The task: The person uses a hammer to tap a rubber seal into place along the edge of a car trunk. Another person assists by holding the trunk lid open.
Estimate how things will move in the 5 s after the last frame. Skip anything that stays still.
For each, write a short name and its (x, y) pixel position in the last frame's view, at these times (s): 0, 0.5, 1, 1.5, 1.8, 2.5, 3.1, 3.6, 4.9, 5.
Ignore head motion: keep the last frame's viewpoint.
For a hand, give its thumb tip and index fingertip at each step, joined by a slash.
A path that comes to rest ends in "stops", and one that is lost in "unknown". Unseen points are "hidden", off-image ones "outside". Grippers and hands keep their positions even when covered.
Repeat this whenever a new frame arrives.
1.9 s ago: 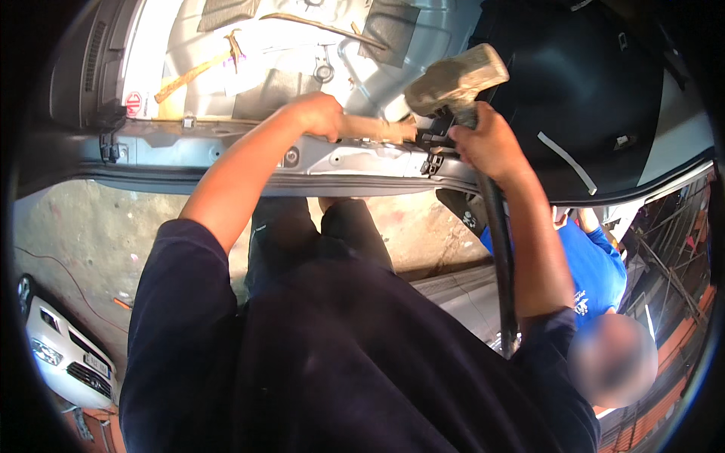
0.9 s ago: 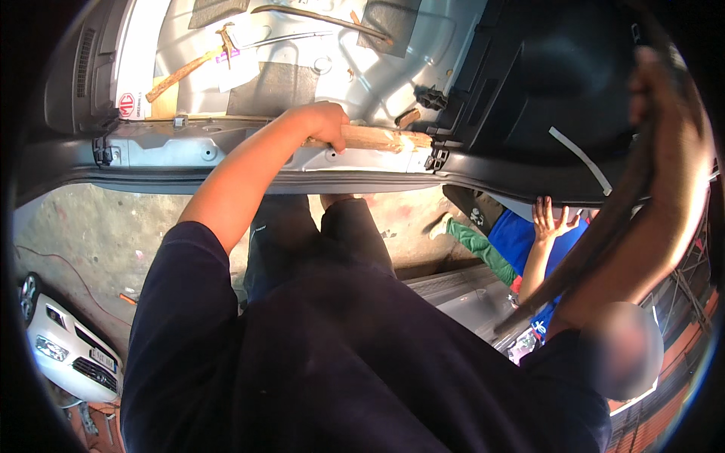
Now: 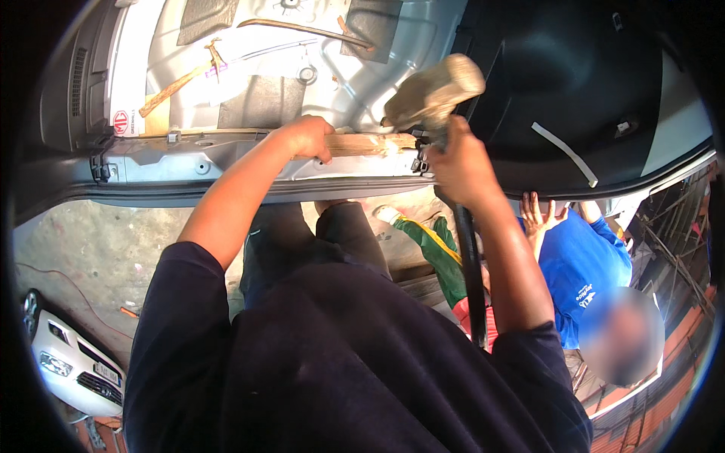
sledgehammer with long dark handle: (450, 164) (620, 145) (470, 156) (482, 186) (454, 190) (449, 185) (490, 198) (435, 258) (435, 248) (452, 233)
splintered wooden block: (360, 145) (366, 144) (352, 134) (368, 140) (367, 145) (374, 140) (357, 128) (374, 159) (363, 141) (370, 141)
left hand: (322, 164)/(331, 142) (330, 163)/(336, 141) (317, 156)/(321, 138) (353, 163)/(352, 143) (344, 161)/(354, 139) (347, 158)/(348, 143) (361, 144)/(349, 109) (364, 168)/(363, 169) (356, 154)/(355, 132) (362, 156)/(361, 135)
right hand: (432, 149)/(447, 129) (606, 69)/(611, 73) (440, 115)/(446, 112) (464, 170)/(475, 146) (432, 170)/(441, 151) (451, 123)/(460, 115) (470, 182)/(478, 164) (426, 269)/(434, 262) (422, 246)/(427, 240) (438, 226)/(442, 214)

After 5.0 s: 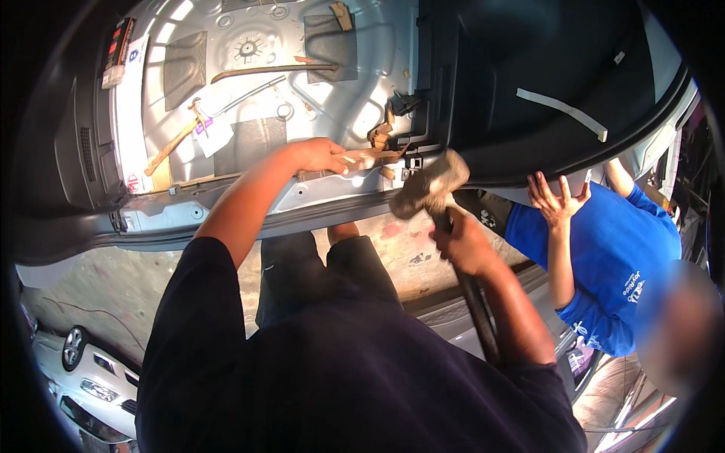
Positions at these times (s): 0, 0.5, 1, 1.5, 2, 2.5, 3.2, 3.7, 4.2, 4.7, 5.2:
sledgehammer with long dark handle: (451, 238) (501, 108) (440, 196) (464, 247) (428, 308) (422, 318) (426, 190) (377, 191) (424, 227) (398, 301) (390, 305)
splintered wooden block: (351, 161) (361, 162) (342, 132) (340, 201) (365, 249) (282, 143) (333, 166) (343, 174) (241, 138) (296, 241) (290, 213)
left hand: (344, 178)/(344, 158) (346, 177)/(343, 160) (313, 154)/(316, 138) (327, 210)/(332, 200) (349, 261)/(354, 253) (274, 191)/(275, 164) (299, 186)/(307, 170) (305, 190)/(311, 173) (210, 171)/(214, 148) (289, 293)/(289, 271) (303, 269)/(304, 247)
right hand: (431, 233)/(437, 219) (456, 16)/(473, 6) (419, 187)/(433, 155) (448, 253)/(460, 231) (419, 322)/(428, 311) (411, 329)/(422, 318) (404, 182)/(414, 158) (358, 163)/(366, 141) (408, 230)/(426, 193) (396, 320)/(401, 310) (386, 303)/(385, 304)

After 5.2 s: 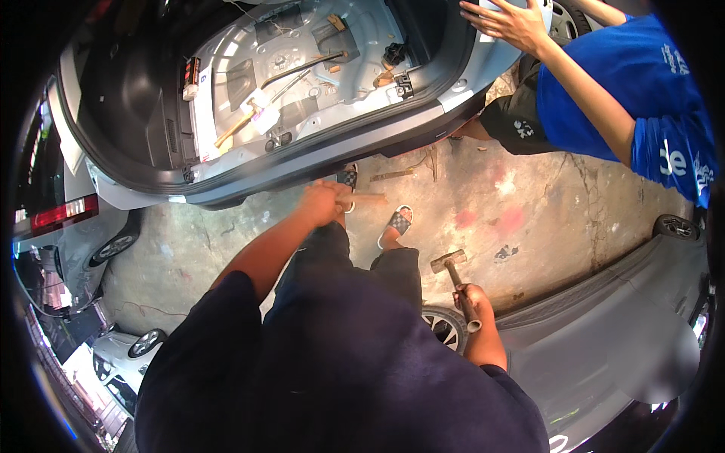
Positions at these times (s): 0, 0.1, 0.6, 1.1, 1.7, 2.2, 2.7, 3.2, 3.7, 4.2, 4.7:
sledgehammer with long dark handle: (458, 283) (460, 281) (462, 250) (460, 240) (457, 233) stops
splintered wooden block: (357, 198) (365, 190) (391, 174) stops
claw hammer with wooden handle: (238, 126) (238, 126) (238, 126) (238, 126) (238, 126) (238, 126) (238, 126) (238, 126) (238, 126) (249, 96) (346, 113)
black rubber trunk seal: (340, 134) (340, 134) (340, 134) (340, 134) (340, 134) (340, 134) (366, 144) (378, 142) (361, 155) stops
left hand: (340, 211)/(342, 191) (323, 213)/(324, 193) (256, 275)/(248, 257) (263, 268)/(258, 249) (262, 203)/(253, 182) (279, 139)/(270, 137) (275, 138)/(266, 133) (281, 138)/(274, 135) (292, 144)/(285, 138) (290, 140)/(287, 139) (327, 156)/(317, 136)
right hand: (457, 287)/(457, 288) (464, 284)/(462, 286) (470, 265)/(469, 268) (479, 252)/(489, 248) (359, 150)/(363, 128) (342, 97)/(347, 80) (362, 155)/(356, 145) (360, 135)/(359, 127) (280, 112)/(284, 109) (275, 104)/(275, 95) (391, 151)/(383, 114)

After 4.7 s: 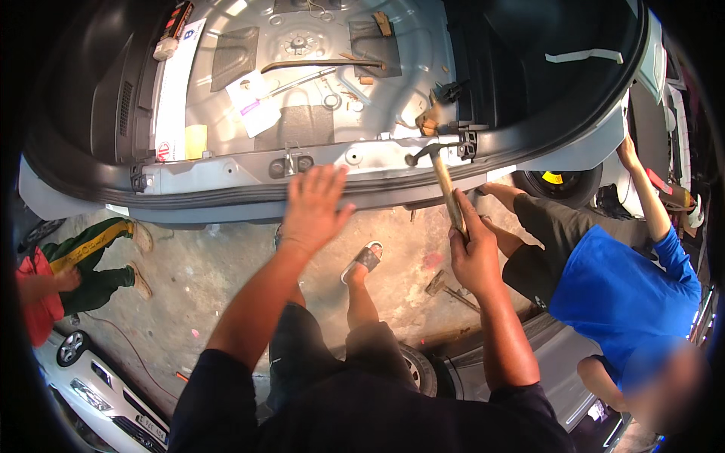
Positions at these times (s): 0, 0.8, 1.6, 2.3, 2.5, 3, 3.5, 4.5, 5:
claw hammer with wooden handle: (446, 190) (419, 166) (415, 184) (448, 182) (477, 159) (449, 167) (436, 186) (425, 167) (407, 181)
black rubber trunk seal: (368, 183) (348, 184) (355, 185) (360, 184) stops
left hand: (345, 202)/(338, 173) (346, 212)/(347, 193) (349, 210)/(351, 189) (359, 211)/(358, 188) (360, 210)/(358, 190) (360, 212)/(358, 194) (364, 209)/(365, 192) (362, 210)/(360, 190) (362, 210)/(359, 191)
right hand: (454, 232)/(461, 188) (430, 210)/(428, 161) (436, 216)/(427, 178) (462, 217)/(451, 186) (466, 203)/(463, 165) (460, 195)/(449, 159) (452, 209)/(439, 180) (440, 197)/(427, 154) (430, 209)/(415, 165)

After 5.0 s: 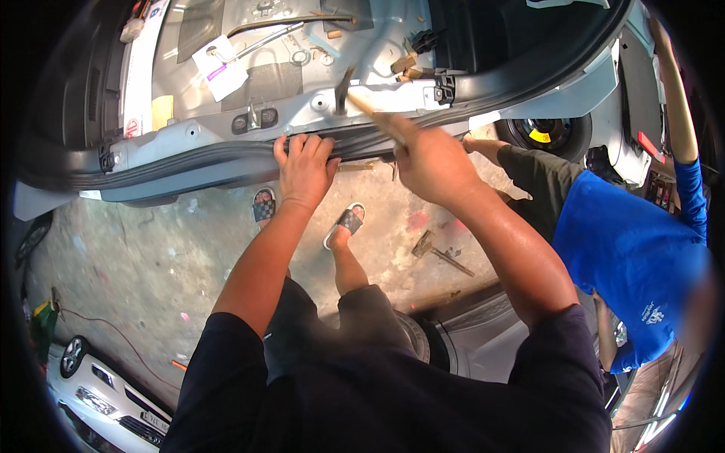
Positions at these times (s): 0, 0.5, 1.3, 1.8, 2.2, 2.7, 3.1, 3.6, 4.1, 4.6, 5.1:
claw hammer with wooden handle: (374, 116) (437, 108) (458, 124) (443, 190) (431, 202) (414, 227) (412, 238) (395, 252) (374, 281) (312, 317) (325, 327)
black rubber trunk seal: (338, 138) (339, 138) (331, 138) (355, 118) stops
left hand: (335, 162)/(330, 142) (335, 161)/(330, 143) (332, 152)/(327, 131) (347, 129)/(342, 87) (390, 132)/(375, 74) (410, 122)/(382, 73) (401, 122)/(384, 56) (257, 140)/(285, 63) (226, 127)/(233, 88) (149, 202)/(137, 140) (271, 175)/(275, 132)
right hand: (405, 152)/(386, 107) (460, 141)/(447, 107) (458, 161)/(470, 130) (436, 218)/(445, 211) (436, 230)/(443, 223) (415, 255)/(421, 249) (411, 261)/(417, 257) (396, 279)/(402, 270) (371, 303)/(374, 297) (307, 336)/(313, 332) (319, 343)/(324, 341)

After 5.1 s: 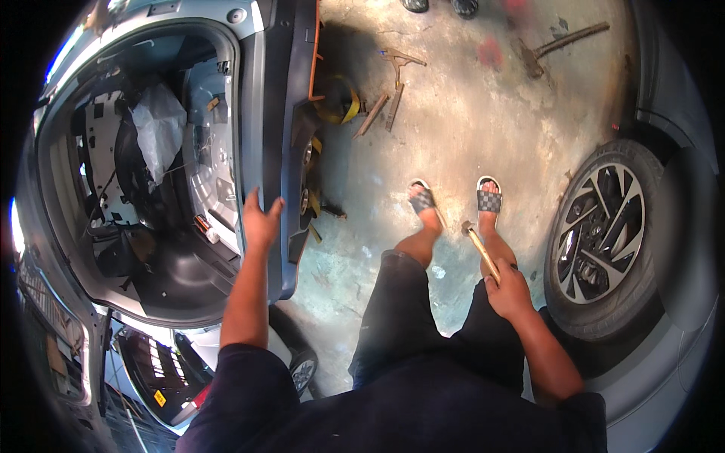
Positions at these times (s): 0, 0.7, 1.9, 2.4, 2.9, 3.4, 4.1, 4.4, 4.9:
claw hammer with wooden handle: (483, 253) (371, 125) (230, 43) (242, 44) (255, 44) (240, 56) (169, 63) (184, 71) (231, 70)
black rubber trunk seal: (238, 159) (288, 123) (301, 109) (298, 109) stops
left hand: (280, 201)/(254, 188) (279, 101)/(264, 91) (313, 103)/(293, 88) (307, 102)/(290, 89) (306, 102)/(289, 88) (310, 103)/(289, 88) stops
right hand: (488, 278)/(497, 270) (378, 152)/(387, 144) (242, 57)/(245, 46) (254, 56)/(258, 47) (267, 56)/(273, 46) (252, 69)/(257, 60) (187, 95)/(188, 83) (197, 78)/(197, 68) (240, 76)/(245, 66)

